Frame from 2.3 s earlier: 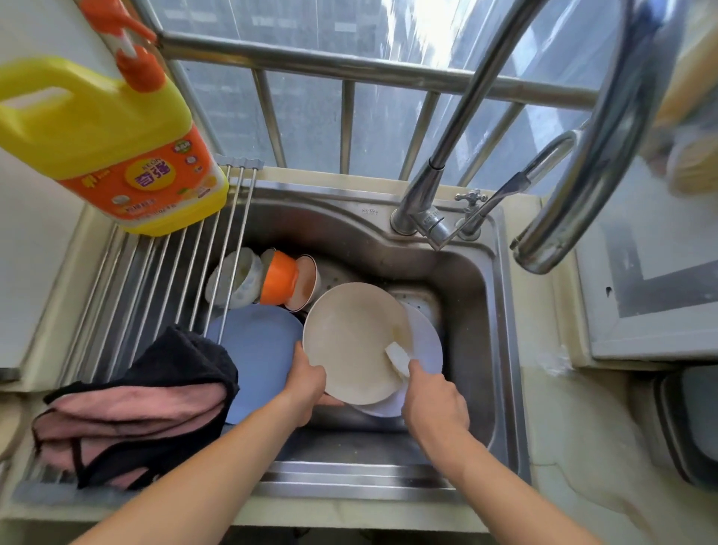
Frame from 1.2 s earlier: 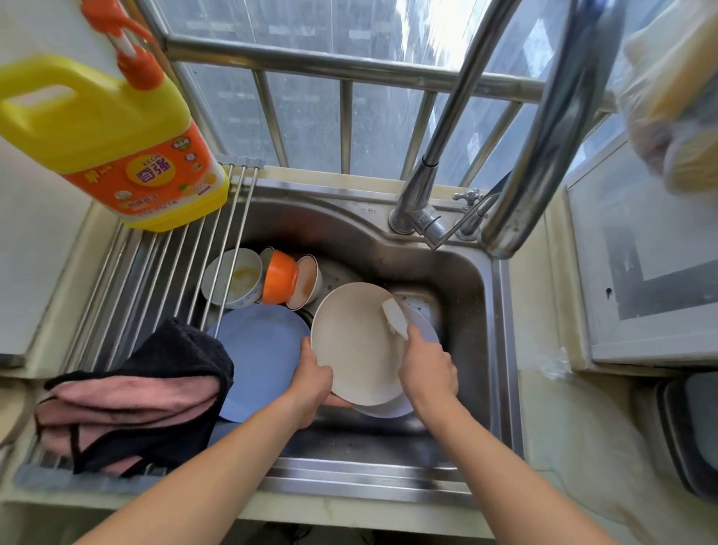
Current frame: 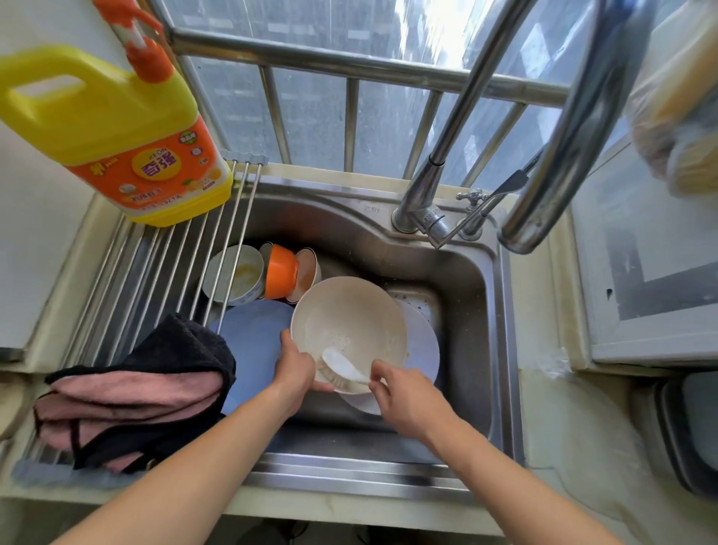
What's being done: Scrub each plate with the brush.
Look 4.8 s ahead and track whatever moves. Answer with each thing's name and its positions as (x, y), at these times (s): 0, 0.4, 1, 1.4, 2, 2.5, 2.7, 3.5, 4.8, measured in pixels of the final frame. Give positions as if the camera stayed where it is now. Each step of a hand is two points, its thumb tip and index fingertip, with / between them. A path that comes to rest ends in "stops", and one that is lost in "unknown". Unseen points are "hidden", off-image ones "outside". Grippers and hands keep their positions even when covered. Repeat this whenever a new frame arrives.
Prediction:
beige plate: (349, 334) (351, 338) (343, 339) (340, 338) (338, 340) (349, 347) (349, 347) (354, 341) (338, 355)
white dish brush: (353, 373) (401, 343) (379, 377) (380, 377) (393, 355) (399, 344) (404, 353) (408, 340) (362, 304)
left hand: (307, 336)/(304, 330) (316, 343)/(308, 321) (303, 351)/(301, 325) (301, 354)/(299, 326) (296, 360)/(287, 346) (315, 386)/(325, 380) (309, 399)/(309, 403) (321, 375)/(329, 374) (326, 333)/(320, 320)
right hand: (373, 380)/(376, 383) (427, 366)/(415, 346) (405, 391)/(390, 377) (397, 389)/(393, 387) (417, 369)/(407, 358) (424, 357)/(412, 347) (423, 359)/(423, 367) (426, 346)/(425, 360) (381, 326)/(369, 322)

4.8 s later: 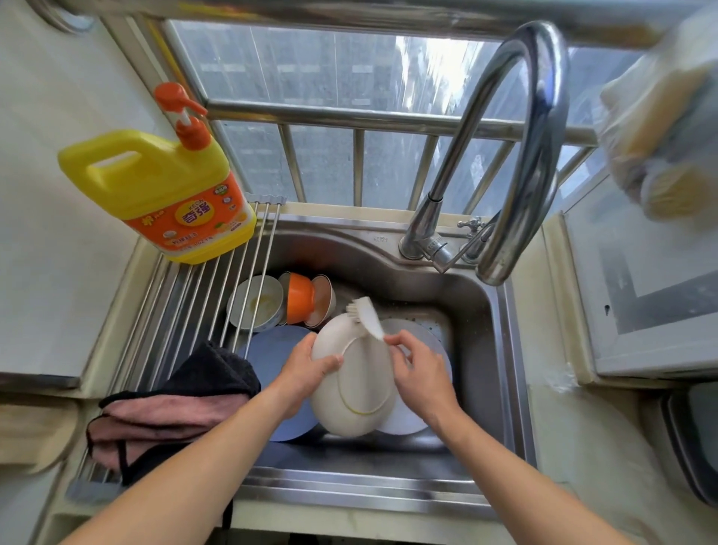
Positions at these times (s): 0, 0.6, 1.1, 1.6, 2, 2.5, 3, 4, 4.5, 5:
beige plate: (355, 375) (357, 377) (343, 340) (336, 326) (333, 328) (332, 329) (342, 337) stops
white dish brush: (375, 327) (383, 326) (368, 364) (385, 352) (392, 356) (389, 368) (399, 361) (377, 377) (399, 360) (383, 363)
left hand: (342, 356)/(337, 343) (351, 351)/(347, 340) (318, 313)/(317, 315) (321, 317)/(312, 314) (316, 319)/(307, 313) (318, 320)/(309, 312) (331, 330)/(319, 318) stops
right hand: (393, 347)/(382, 343) (405, 340)/(395, 341) (392, 387)/(383, 376) (401, 380)/(391, 373) (409, 375)/(400, 374) (408, 385)/(400, 384) (413, 378)/(398, 372) (393, 401)/(380, 393) (413, 378)/(401, 381) (394, 384)/(385, 384)

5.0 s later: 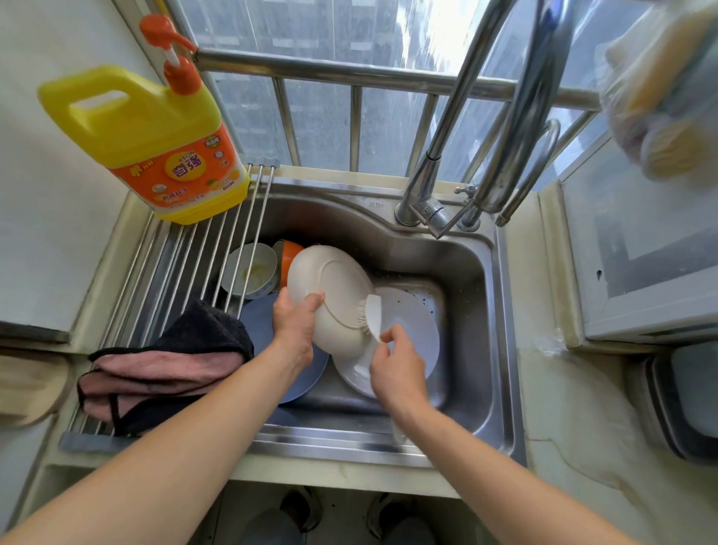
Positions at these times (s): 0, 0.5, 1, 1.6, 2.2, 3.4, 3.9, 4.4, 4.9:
beige plate: (332, 301) (329, 304) (338, 310) (342, 328) (304, 352) (278, 343) stops
white plate: (386, 343) (386, 343) (386, 343) (386, 343) (386, 343) (388, 349) (394, 358) (394, 357) (368, 348)
white dish brush: (376, 326) (355, 338) (352, 329) (380, 302) (392, 320) (398, 326) (396, 327) (408, 324) (346, 341)
left hand: (321, 292)/(309, 282) (310, 293)/(298, 288) (320, 301)/(311, 290) (327, 326)/(319, 307) (310, 376)/(313, 367) (357, 326)/(349, 303) (364, 322)/(364, 309) (368, 325)/(377, 323) (324, 358)/(331, 319)
right hand: (386, 346)/(377, 346) (371, 367)/(362, 365) (375, 355)/(368, 351) (395, 321)/(392, 327) (407, 333)/(402, 334) (412, 342)/(410, 339) (410, 346)/(408, 344) (421, 346)/(417, 346) (373, 358)/(367, 359)

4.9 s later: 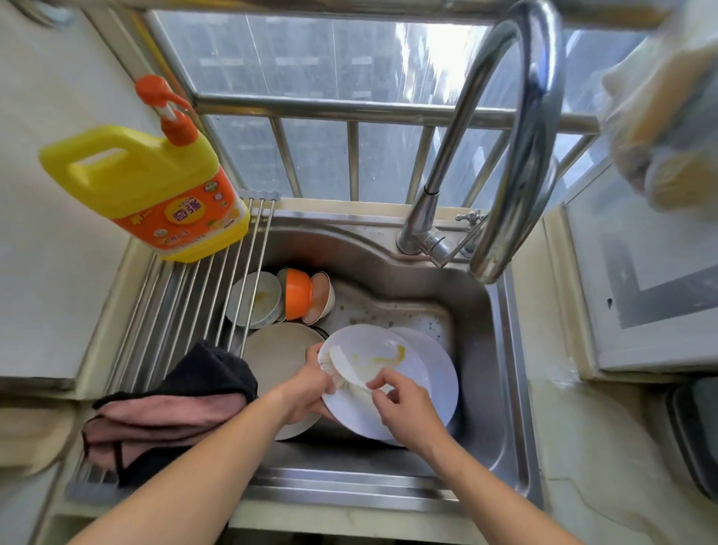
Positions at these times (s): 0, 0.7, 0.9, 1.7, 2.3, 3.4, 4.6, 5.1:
white plate: (374, 381) (379, 387) (374, 373) (376, 371) (373, 370) (376, 379) (366, 352) (372, 366)
white dish brush: (351, 375) (411, 357) (419, 365) (419, 359) (406, 357) (399, 350) (380, 339) (417, 358)
left hand: (329, 391)/(335, 350) (338, 391)/(342, 349) (338, 379)/(337, 337) (342, 380)/(339, 336) (339, 386)/(337, 335) (339, 389)/(338, 342) (341, 373)/(331, 332) (338, 396)/(343, 358)
right hand: (379, 392)/(373, 393) (423, 375)/(415, 372) (431, 389)/(424, 378) (430, 378)/(423, 377) (416, 373)/(409, 374) (414, 365)/(408, 364) (394, 354)/(387, 354) (434, 368)/(429, 370)

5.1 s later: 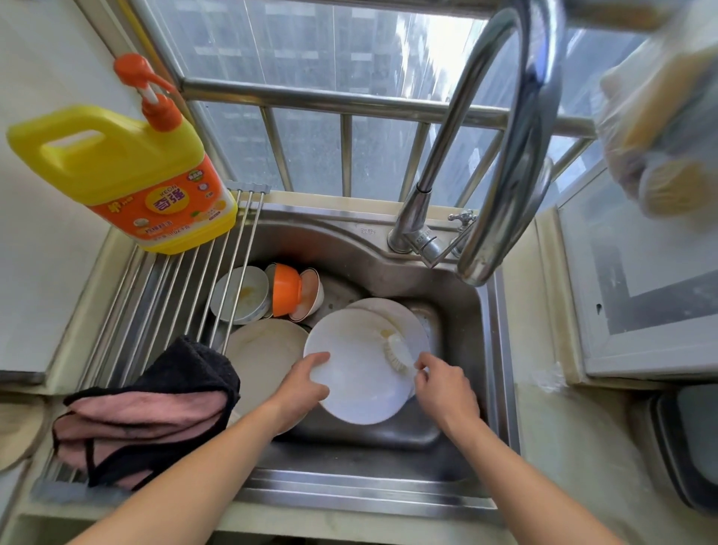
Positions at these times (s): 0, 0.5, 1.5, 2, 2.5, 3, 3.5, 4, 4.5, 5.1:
white plate: (359, 365) (366, 354) (346, 371) (347, 373) (347, 370) (339, 362) (341, 361) (343, 358) (342, 355) (340, 352)
white dish brush: (405, 358) (406, 348) (380, 340) (344, 341) (332, 331) (342, 361) (384, 348) (351, 338) (399, 361) (393, 377)
left hand: (323, 395)/(330, 356) (320, 370)/(337, 361) (336, 363)/(323, 339) (334, 360)/(325, 340) (333, 358)/(325, 340) (296, 336)/(312, 335) (296, 350)/(308, 344) (305, 358)/(315, 353) (299, 349)/(313, 346) (296, 344)/(304, 338)
right hand: (421, 369)/(416, 370) (418, 358)/(415, 361) (393, 357)/(384, 355) (368, 354)/(360, 353) (355, 340)/(348, 341) (365, 377)/(360, 376) (398, 361)/(395, 363) (367, 354)/(360, 356) (415, 374)/(412, 378) (412, 385)/(407, 387)

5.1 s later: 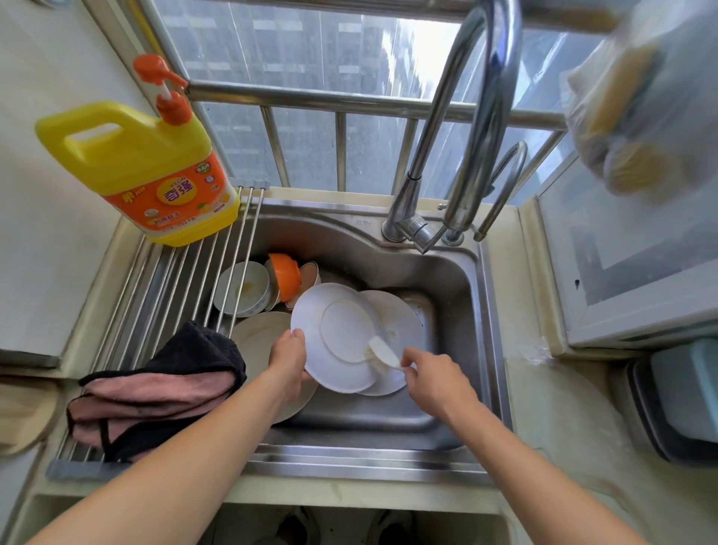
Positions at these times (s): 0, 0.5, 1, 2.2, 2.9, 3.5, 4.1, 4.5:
white plate: (339, 338) (345, 338) (342, 336) (344, 348) (335, 355) (343, 368) (347, 361) (346, 353)
white dish brush: (390, 357) (377, 343) (362, 350) (406, 361) (397, 367) (354, 326) (372, 344) (378, 333)
left hand: (298, 332)/(305, 327) (305, 328)/(314, 325) (305, 326)/(313, 324) (308, 357)/(312, 348) (290, 362)/(299, 352) (296, 364)/(310, 356) (303, 358)/(313, 350) (298, 345)/(311, 346)
right hand: (408, 364)/(404, 367) (390, 358)/(386, 359) (382, 369)/(381, 370) (422, 373)/(418, 382) (419, 377)/(408, 372) (369, 342)/(366, 343) (391, 372)/(379, 359) (393, 358)/(387, 348)

